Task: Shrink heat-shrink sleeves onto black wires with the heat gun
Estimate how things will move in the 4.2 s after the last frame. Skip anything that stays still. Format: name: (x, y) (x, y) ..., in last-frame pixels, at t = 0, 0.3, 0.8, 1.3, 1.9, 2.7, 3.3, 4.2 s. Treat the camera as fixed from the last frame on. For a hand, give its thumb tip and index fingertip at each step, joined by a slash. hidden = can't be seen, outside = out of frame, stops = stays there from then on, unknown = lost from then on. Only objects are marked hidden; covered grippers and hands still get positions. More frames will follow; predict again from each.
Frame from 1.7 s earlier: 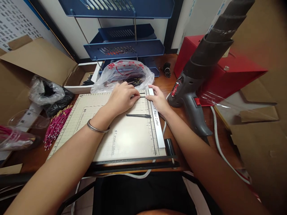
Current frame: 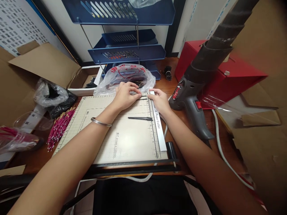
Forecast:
left hand: (141, 94)/(140, 96) (141, 94)/(140, 96) (141, 94)/(140, 96) (138, 99)/(138, 101) (139, 97)/(139, 100) (138, 97)/(139, 100) (139, 97)/(139, 99) (142, 114)/(143, 118)

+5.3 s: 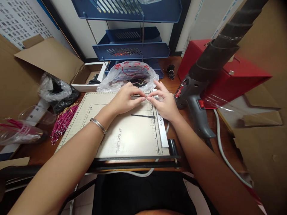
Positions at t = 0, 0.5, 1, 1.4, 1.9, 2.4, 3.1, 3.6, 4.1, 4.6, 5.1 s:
black wire with sleeve: (146, 97) (146, 98) (147, 100) (145, 99) (142, 98) (139, 100) (145, 99) stops
left hand: (146, 99)/(145, 100) (145, 98)/(145, 101) (147, 101)/(146, 103) (146, 101)/(145, 100) (141, 98)/(139, 98) (136, 90)/(137, 96) (142, 98)/(141, 100) stops
right hand: (146, 97)/(147, 99) (145, 98)/(147, 100) (146, 101)/(149, 101) (146, 100)/(149, 101) (147, 100)/(150, 100) (147, 101)/(148, 99) (152, 97)/(152, 87) stops

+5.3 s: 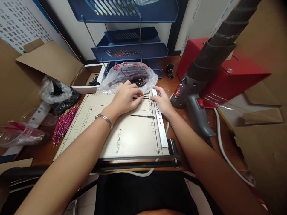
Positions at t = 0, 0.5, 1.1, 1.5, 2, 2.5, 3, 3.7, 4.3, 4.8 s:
black wire with sleeve: (142, 116) (148, 116) (147, 115) (145, 107) (145, 101) stops
left hand: (142, 97)/(142, 98) (147, 115)/(146, 117) (144, 113)/(145, 116) (142, 107)/(143, 110) (142, 100)/(142, 103) stops

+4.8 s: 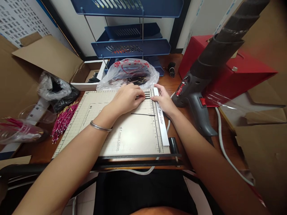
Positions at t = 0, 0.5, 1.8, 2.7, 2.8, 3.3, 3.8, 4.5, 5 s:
black wire with sleeve: (143, 114) (149, 114) (146, 101) stops
left hand: (143, 97)/(143, 99) (147, 113)/(146, 116) (143, 100)/(142, 101) (143, 100)/(143, 102) (143, 100)/(143, 102) (143, 97)/(143, 99) (145, 94)/(144, 95) stops

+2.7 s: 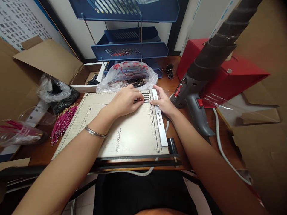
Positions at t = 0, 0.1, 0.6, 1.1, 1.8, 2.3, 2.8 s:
left hand: (142, 101)/(142, 103) (142, 101)/(142, 103) (143, 98)/(142, 101) (144, 96)/(143, 97) stops
right hand: (149, 103)/(151, 85) (149, 102)/(151, 85) (150, 100)/(152, 87) (149, 96)/(152, 87) (148, 97)/(151, 88) (149, 97)/(151, 87) (150, 99)/(151, 87)

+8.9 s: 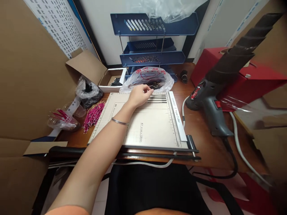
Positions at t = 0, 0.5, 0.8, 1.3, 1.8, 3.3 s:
dark gray heat gun: (217, 78) (217, 78) (217, 78) (217, 78) (217, 78) (269, 5)
left hand: (152, 90)/(151, 94) (152, 90)/(151, 94) (150, 89)/(149, 93) (150, 90)/(150, 94) (150, 89)/(149, 93) (143, 90)/(141, 93)

